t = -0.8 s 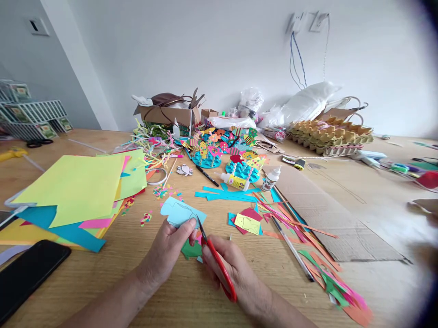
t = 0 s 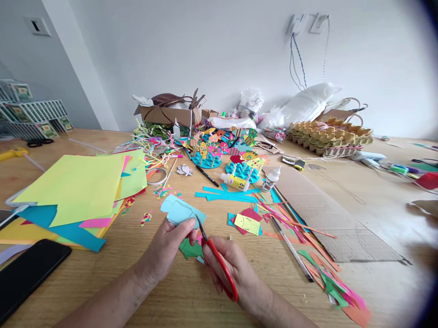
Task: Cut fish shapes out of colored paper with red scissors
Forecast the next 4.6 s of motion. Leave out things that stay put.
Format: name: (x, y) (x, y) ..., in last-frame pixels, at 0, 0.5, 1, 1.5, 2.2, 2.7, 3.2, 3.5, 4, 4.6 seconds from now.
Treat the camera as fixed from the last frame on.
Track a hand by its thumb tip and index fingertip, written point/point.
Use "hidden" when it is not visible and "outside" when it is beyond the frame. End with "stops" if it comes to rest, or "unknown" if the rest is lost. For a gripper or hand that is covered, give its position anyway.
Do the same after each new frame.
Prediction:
light blue paper fish: (183, 212) (183, 211) (183, 211) (184, 211) (183, 211) (183, 211) (185, 212) (184, 212) (188, 215) (191, 220)
left hand: (194, 219)/(191, 236) (195, 219)/(192, 235) (195, 220)/(192, 236) (191, 216)/(190, 231) (193, 217)/(189, 231) (195, 219)/(185, 229) (194, 219)/(184, 230) (194, 218)/(187, 230) (194, 213)/(183, 232) (199, 219)/(190, 239)
right hand: (200, 244)/(206, 265) (202, 244)/(211, 266) (203, 243)/(213, 266) (201, 242)/(215, 265) (199, 248)/(216, 267) (199, 247)/(217, 268) (198, 248)/(215, 265) (198, 247)/(214, 266) (203, 242)/(208, 267) (204, 242)/(206, 266)

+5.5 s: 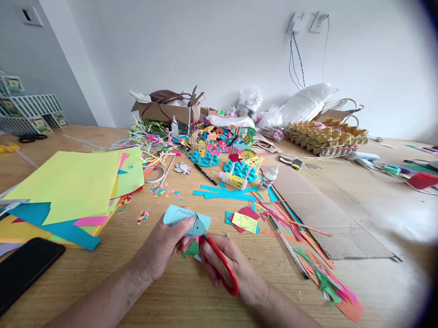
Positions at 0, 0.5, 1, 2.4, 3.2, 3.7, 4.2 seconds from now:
light blue paper fish: (188, 220) (188, 219) (189, 222) (184, 222) (181, 223) stops
left hand: (197, 217)/(186, 233) (197, 218)/(188, 232) (198, 221)/(191, 234) (193, 222)/(183, 233) (192, 225)/(183, 232) (190, 226)/(179, 234) (188, 223)/(176, 231)
right hand: (202, 241)/(205, 267) (202, 242)/(205, 267) (201, 242)/(202, 267) (201, 244)/(214, 265) (199, 248)/(214, 267) (196, 255)/(215, 267) (198, 251)/(216, 265)

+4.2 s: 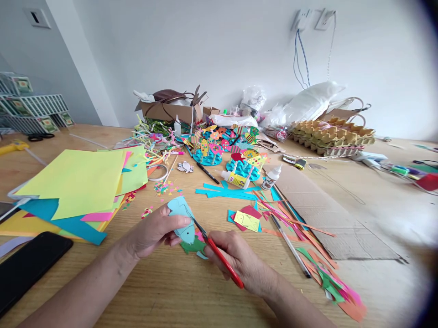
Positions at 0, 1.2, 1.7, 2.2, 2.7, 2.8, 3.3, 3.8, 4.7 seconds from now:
left hand: (191, 220)/(179, 228) (193, 219)/(181, 226) (191, 220)/(181, 229) (194, 220)/(183, 230) (195, 220)/(182, 231) (194, 220)/(182, 230) (197, 218)/(187, 233) (197, 219)/(187, 231) (194, 221)/(184, 229)

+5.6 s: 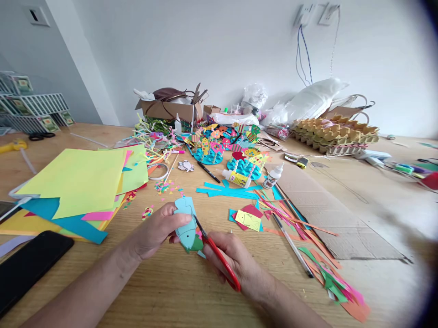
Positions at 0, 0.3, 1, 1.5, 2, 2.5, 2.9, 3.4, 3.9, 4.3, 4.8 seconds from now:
light blue paper fish: (185, 222) (184, 223) (185, 222) (192, 223) (192, 222) (194, 223) (195, 224) (194, 225) (194, 223) (195, 227) (192, 228)
left hand: (194, 217)/(184, 229) (194, 218)/(182, 228) (193, 213)/(183, 228) (197, 213)/(186, 229) (197, 214)/(186, 230) (198, 214)/(189, 232) (201, 215)/(192, 234) (201, 215)/(191, 231) (199, 213)/(190, 228) (201, 215)/(192, 232) (198, 215)/(191, 227)

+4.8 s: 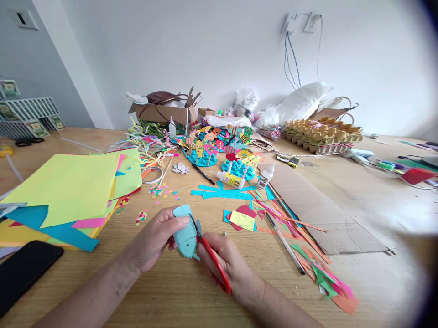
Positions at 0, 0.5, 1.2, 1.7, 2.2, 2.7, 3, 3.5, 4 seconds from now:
light blue paper fish: (185, 231) (187, 233) (179, 238) (181, 231) (177, 235) (174, 237) (172, 237) (172, 232) (173, 231)
left hand: (192, 218)/(185, 230) (195, 221)/(189, 235) (191, 225)/(179, 239) (192, 216)/(186, 232) (192, 222)/(184, 235) (188, 224)/(179, 238) (188, 226)/(176, 239) (186, 223)/(185, 230) (185, 221)/(184, 229)
right hand: (194, 242)/(206, 262) (194, 243)/(205, 263) (193, 247)/(209, 264) (196, 241)/(208, 261) (194, 247)/(208, 262) stops

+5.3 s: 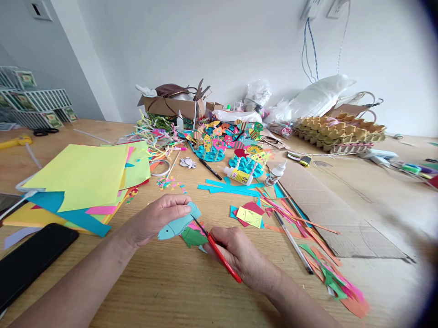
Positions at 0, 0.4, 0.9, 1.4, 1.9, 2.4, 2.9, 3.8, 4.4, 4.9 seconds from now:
red-handled scissors: (215, 246) (215, 242) (221, 237) (220, 241) stops
light blue paper fish: (179, 223) (182, 221) (200, 225) (196, 225) (195, 228) (195, 230) (194, 233) (190, 238) (203, 227) (204, 227)
left hand: (190, 209)/(192, 215) (196, 205)/(191, 215) (201, 210)/(198, 221) (200, 208)/(198, 218) (198, 213)/(194, 222) (199, 213)/(195, 222) (198, 216)/(194, 224) (198, 220)/(193, 227) (203, 211)/(201, 219) (201, 209)/(196, 221)
right hand: (201, 243)/(217, 255) (201, 237)/(215, 257) (210, 229)/(214, 256) (214, 231)/(211, 258) (214, 235)/(212, 261) (213, 235)/(212, 260) (213, 236)/(212, 261) (212, 243)/(213, 268) (205, 235)/(207, 258) (207, 233)/(207, 257)

